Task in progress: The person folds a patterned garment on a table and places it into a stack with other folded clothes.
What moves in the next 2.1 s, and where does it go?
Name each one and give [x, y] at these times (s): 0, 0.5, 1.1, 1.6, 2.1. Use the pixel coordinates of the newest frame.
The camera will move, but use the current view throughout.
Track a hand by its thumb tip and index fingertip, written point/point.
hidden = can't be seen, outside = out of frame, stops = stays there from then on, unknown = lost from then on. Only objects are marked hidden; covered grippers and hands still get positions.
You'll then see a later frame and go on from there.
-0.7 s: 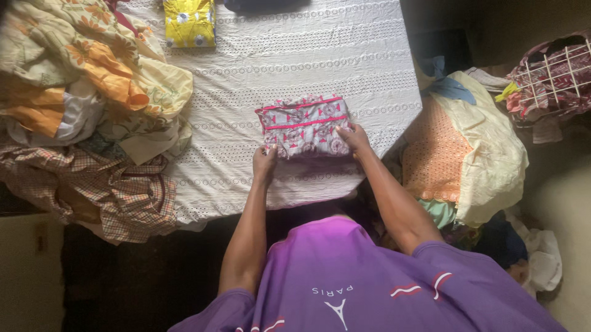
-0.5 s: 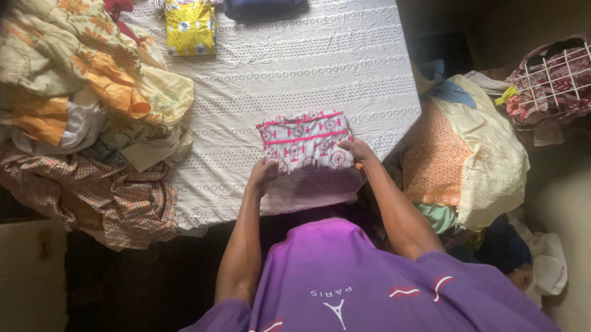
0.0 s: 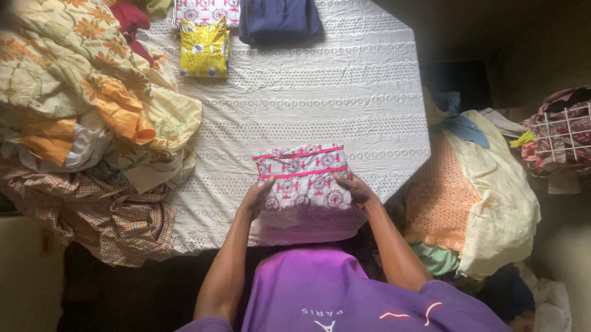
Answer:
folded pink and white patterned garment: [303, 178] [301, 144] [360, 56] [362, 1] [353, 8]
left hand: [274, 178]/[270, 178] [273, 146]/[271, 144] [335, 53]/[332, 60] outside/[334, 5] [324, 20]/[321, 24]
right hand: [334, 177]/[331, 171] [334, 143]/[334, 143] [396, 57]/[391, 56] [394, 6]/[394, 4] [384, 23]/[399, 19]

